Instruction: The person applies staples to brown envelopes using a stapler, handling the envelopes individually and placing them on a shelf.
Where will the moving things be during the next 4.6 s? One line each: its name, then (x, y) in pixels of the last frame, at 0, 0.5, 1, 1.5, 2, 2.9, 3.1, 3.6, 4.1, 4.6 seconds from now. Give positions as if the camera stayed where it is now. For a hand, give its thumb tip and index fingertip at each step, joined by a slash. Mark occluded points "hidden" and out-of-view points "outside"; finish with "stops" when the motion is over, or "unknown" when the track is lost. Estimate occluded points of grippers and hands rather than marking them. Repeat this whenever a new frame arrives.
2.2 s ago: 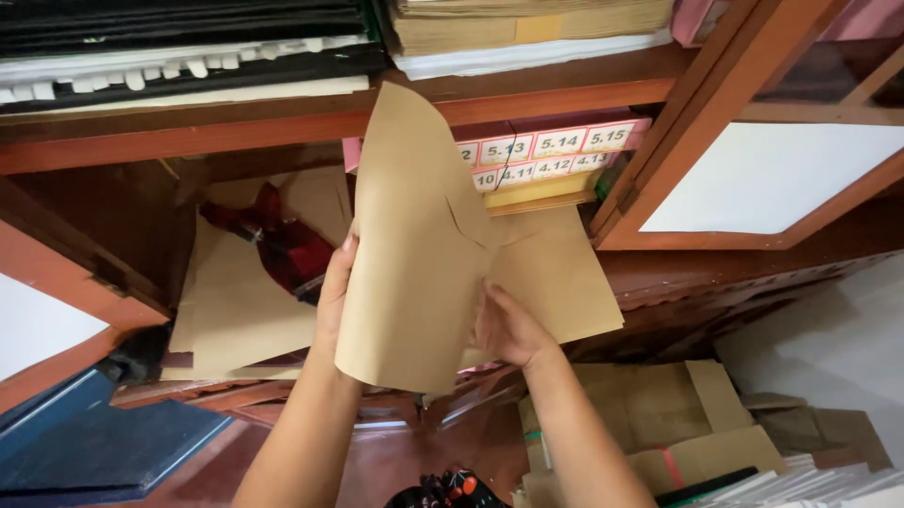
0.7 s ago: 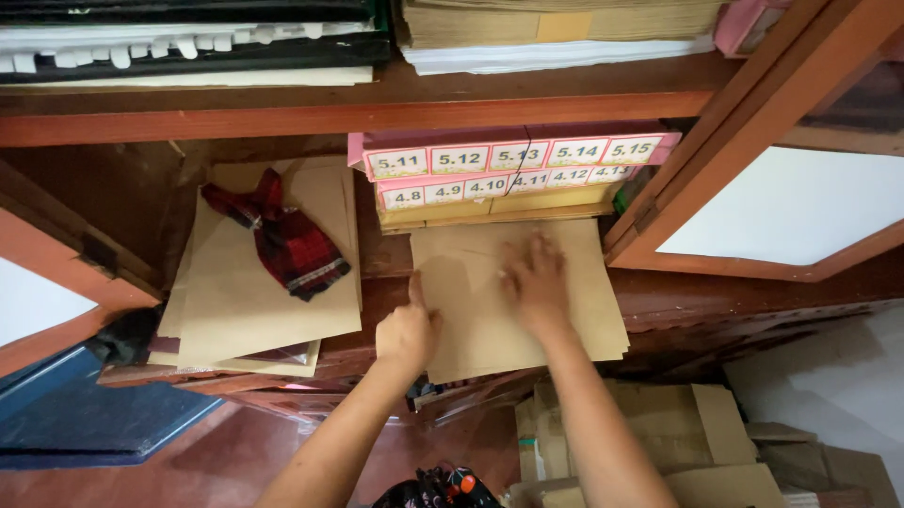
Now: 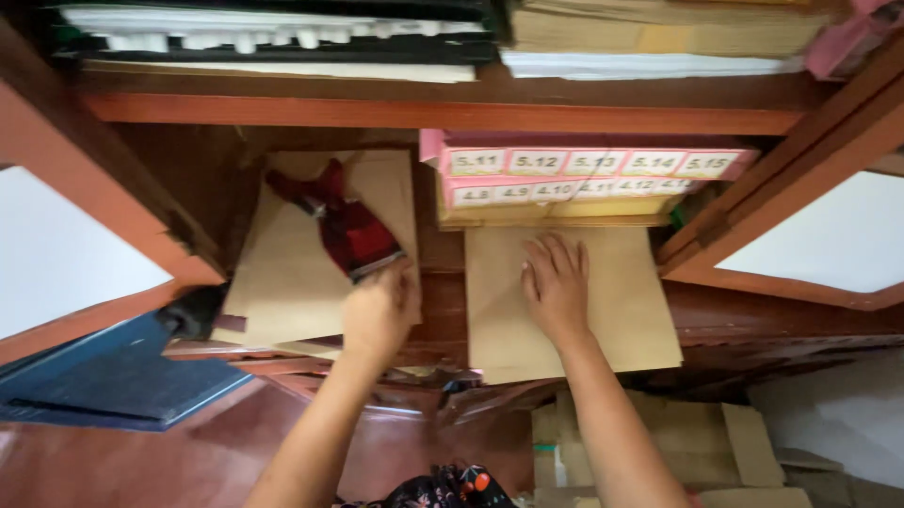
red plaid cloth: (347, 226) (324, 212) (321, 248) (315, 232) (324, 223) (345, 218) (356, 203) (356, 226) (423, 264) (491, 282)
left hand: (408, 286)/(406, 267) (315, 293)/(277, 253) (312, 284)/(295, 248) (319, 280)/(299, 235) (323, 280)/(299, 244) (316, 284)/(294, 253) (313, 281)/(278, 245) (300, 281)/(268, 240) (342, 343)/(324, 272) (325, 335)/(345, 299)
right hand: (522, 269)/(520, 245) (334, 254)/(314, 214) (307, 290)/(292, 261) (304, 272)/(299, 250) (324, 241)/(338, 214) (281, 245)/(270, 220) (292, 240)/(296, 222) (304, 258)/(302, 224) (412, 272)/(402, 252) (487, 300)/(490, 286)

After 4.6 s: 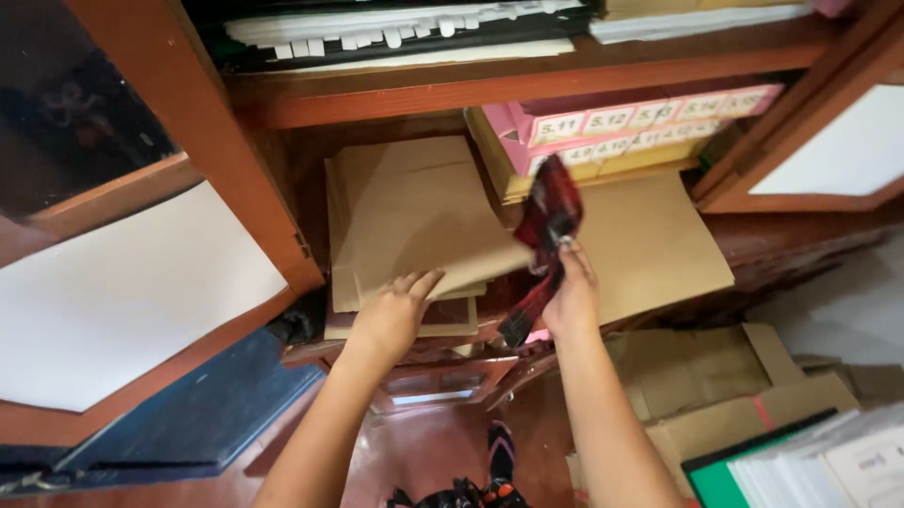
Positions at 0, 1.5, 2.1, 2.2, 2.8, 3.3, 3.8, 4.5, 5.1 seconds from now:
red plaid cloth: (545, 240) (428, 209) (473, 188) (443, 178) (401, 218) stops
brown envelope: (424, 226) (436, 259) (434, 278) (437, 290) (467, 318) (595, 250) (646, 256) (639, 249) (635, 249)
left hand: (428, 304)/(439, 268) (365, 285)/(363, 284) (372, 296)/(376, 297) (380, 310)/(380, 311) (427, 313)/(437, 310) (560, 249)/(573, 238) (590, 277)/(568, 256) (581, 274)/(564, 246) (584, 275)/(566, 246)
right hand: (566, 247)/(564, 235) (411, 240)/(406, 210) (477, 209)/(470, 201) (456, 206)/(447, 192) (518, 267)/(519, 248) (685, 290)/(661, 274) (724, 267)/(730, 236) (722, 245)/(723, 219) (705, 241)/(705, 220)

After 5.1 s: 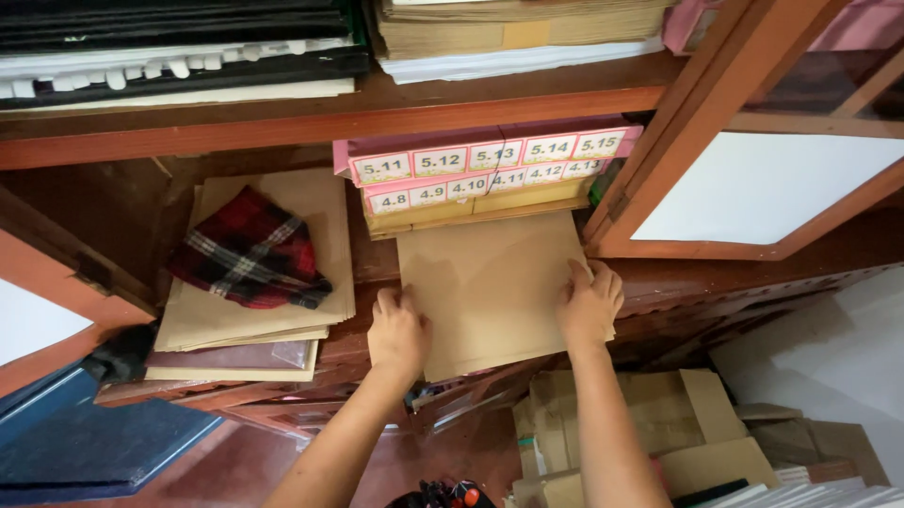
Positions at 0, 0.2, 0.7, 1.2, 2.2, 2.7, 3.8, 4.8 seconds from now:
red plaid cloth: (251, 254) (251, 254) (251, 254) (271, 259) (348, 212) (332, 268) (418, 278) (434, 254)
brown envelope: (260, 261) (260, 261) (260, 261) (260, 261) (260, 261) (260, 261) (197, 268) (257, 277)
left hand: (422, 322)/(408, 289) (407, 307)/(398, 273) (215, 318)/(192, 290) (231, 329)/(195, 295) (244, 320)/(219, 290) (240, 326)/(209, 293) (210, 330)/(215, 332) (166, 317)/(175, 312)
right hand: (567, 287)/(567, 264) (529, 278)/(525, 258) (282, 303)/(252, 288) (261, 316)/(267, 292) (285, 221)/(292, 196) (276, 304)/(277, 266) (426, 269)/(413, 267) (396, 272)/(396, 272)

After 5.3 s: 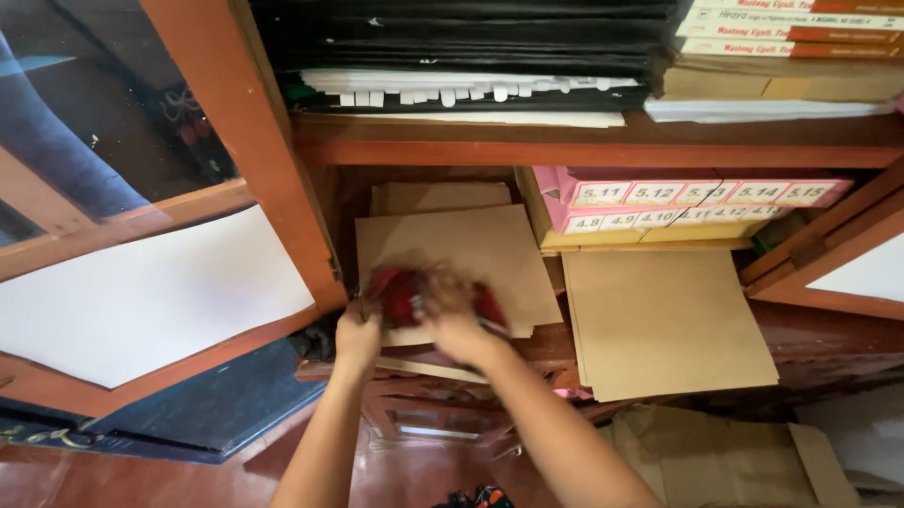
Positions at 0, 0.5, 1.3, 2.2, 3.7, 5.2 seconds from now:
red plaid cloth: (431, 299) (527, 284) (427, 240) (487, 233) hidden (533, 232)
brown envelope: (455, 271) (443, 272) (455, 275) (451, 271) (560, 320) (694, 340)
left hand: (378, 308)/(372, 297) (390, 292)/(381, 296) (385, 295)/(379, 300) (385, 296)/(380, 300) (495, 325)/(510, 314) (644, 392)/(630, 371)
right hand: (423, 302)/(424, 283) (512, 254)/(515, 243) (410, 252)/(409, 237) (446, 240)/(448, 217) (666, 396)/(660, 356) (797, 343)/(797, 318)

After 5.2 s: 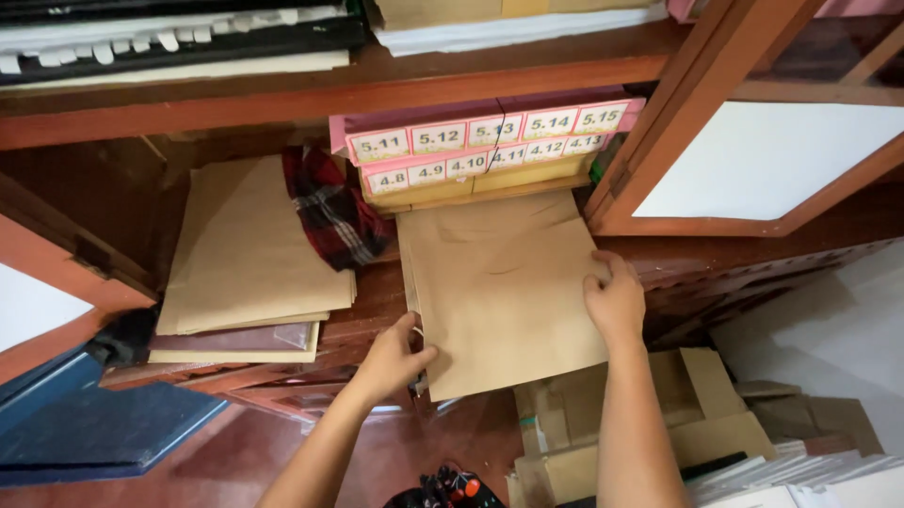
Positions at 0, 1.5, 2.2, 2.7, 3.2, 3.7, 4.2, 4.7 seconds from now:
red plaid cloth: (336, 206) (336, 206) (336, 206) (313, 205) (274, 272) (268, 236) (334, 231) (302, 322)
brown envelope: (506, 294) (499, 272) stops
left hand: (433, 353)/(429, 335) (423, 309)/(397, 279) (358, 307)/(353, 286) (237, 301)/(202, 271) (241, 325)/(185, 264) (242, 323)/(181, 268) (239, 324)/(186, 275) (252, 335)/(243, 282)
right hand: (590, 282)/(594, 257) (473, 246)/(477, 217) (452, 255)/(454, 223) (298, 263)/(287, 229) (223, 302)/(228, 285) (199, 258)/(193, 234) (273, 238)/(295, 209) (285, 296)/(286, 289)

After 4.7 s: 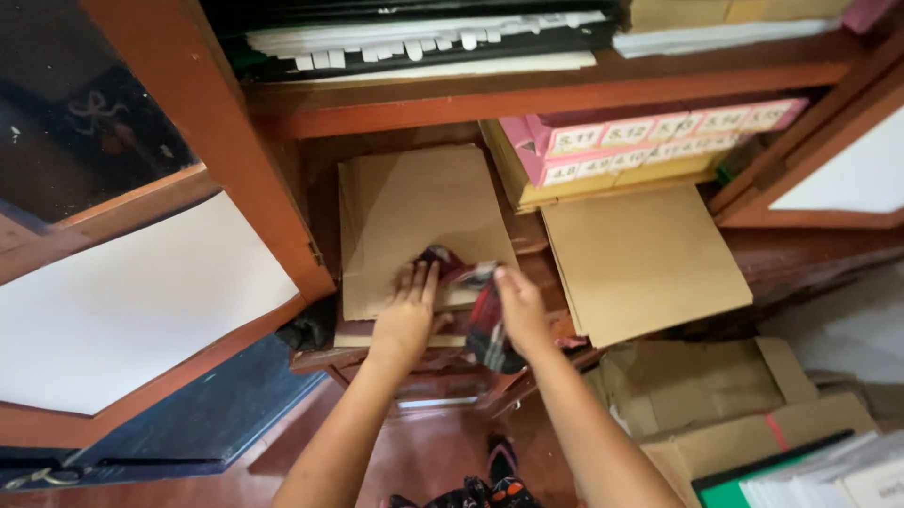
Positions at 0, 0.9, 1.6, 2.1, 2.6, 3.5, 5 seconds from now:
red plaid cloth: (477, 302) (583, 270) (624, 233) (539, 186) (434, 230) (446, 263) (495, 222)
brown envelope: (424, 229) (477, 223) (500, 254) (455, 270) (461, 266) (464, 275) (624, 255)
left hand: (439, 313)/(432, 263) (502, 272)/(507, 263) (411, 277)/(414, 272) (395, 289)/(399, 295) (395, 286)/(393, 288) (400, 300)/(386, 292) (640, 254)/(643, 225)
right hand: (494, 274)/(483, 269) (617, 245)/(605, 249) (646, 220)/(626, 226) (541, 195)/(538, 181) (417, 245)/(416, 224) (473, 290)/(456, 281) (720, 264)/(666, 238)

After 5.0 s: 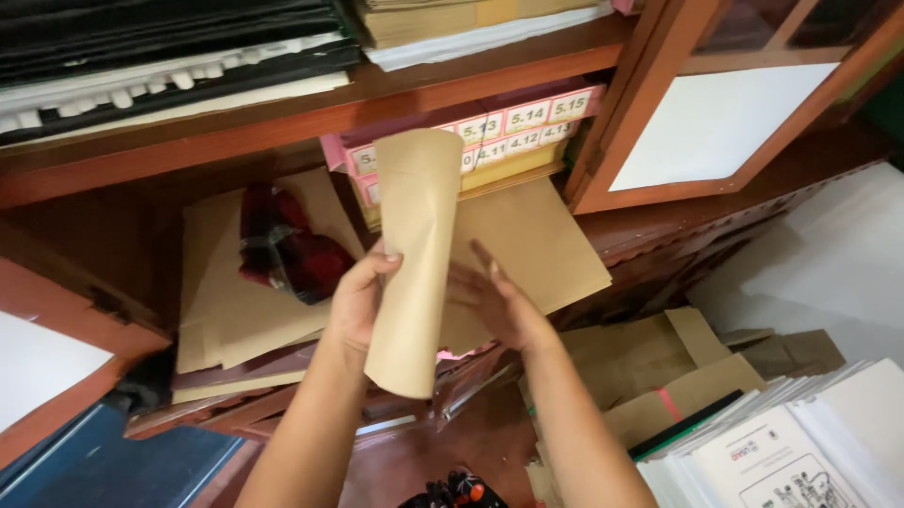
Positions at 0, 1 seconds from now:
brown envelope: (415, 261) (489, 268)
left hand: (398, 260)/(411, 230) (424, 294)/(401, 274)
right hand: (493, 259)/(472, 238) (553, 259)/(570, 231)

